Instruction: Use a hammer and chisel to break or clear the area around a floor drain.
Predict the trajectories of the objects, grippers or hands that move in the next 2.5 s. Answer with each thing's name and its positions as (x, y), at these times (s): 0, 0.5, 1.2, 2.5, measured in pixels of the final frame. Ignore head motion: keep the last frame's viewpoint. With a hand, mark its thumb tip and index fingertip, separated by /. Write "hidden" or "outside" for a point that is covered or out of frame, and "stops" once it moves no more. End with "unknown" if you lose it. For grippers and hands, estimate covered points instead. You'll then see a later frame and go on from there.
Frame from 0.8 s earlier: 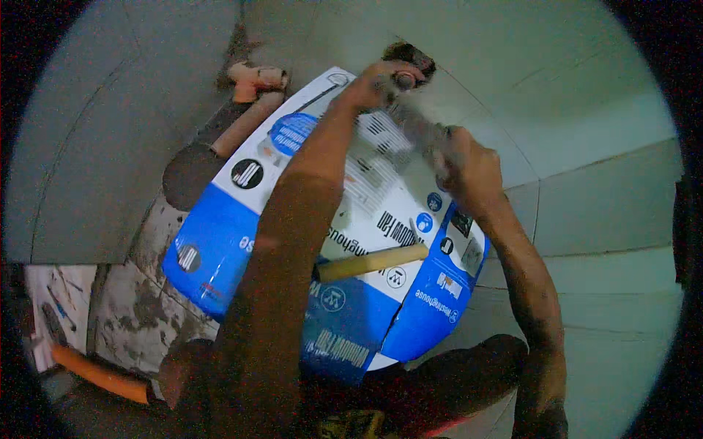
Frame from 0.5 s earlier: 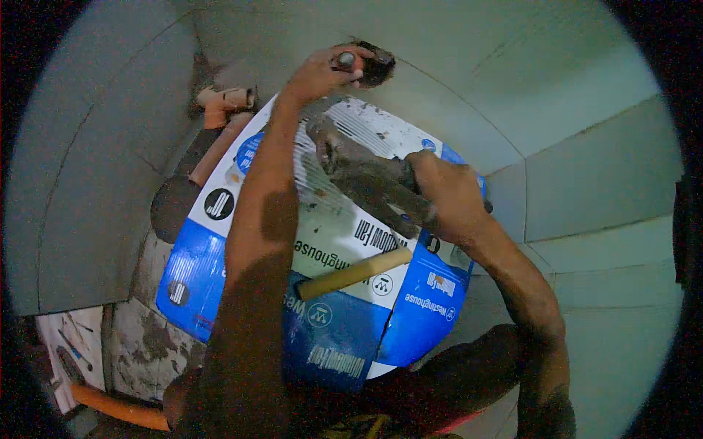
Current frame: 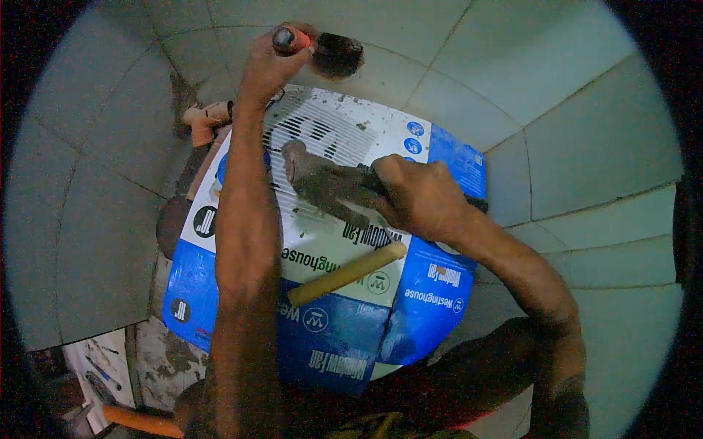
claw hammer with black grip: (341, 176) (368, 150) (377, 152) (496, 221)
chisel with orange handle: (294, 42) (305, 52) (325, 43) outside
left hand: (316, 52)/(309, 39) (320, 65)/(323, 45) (348, 51)/(340, 38) outside
right hand: (377, 201)/(391, 178) (384, 178)/(402, 163) (401, 166)/(416, 156) (522, 268)/(525, 242)

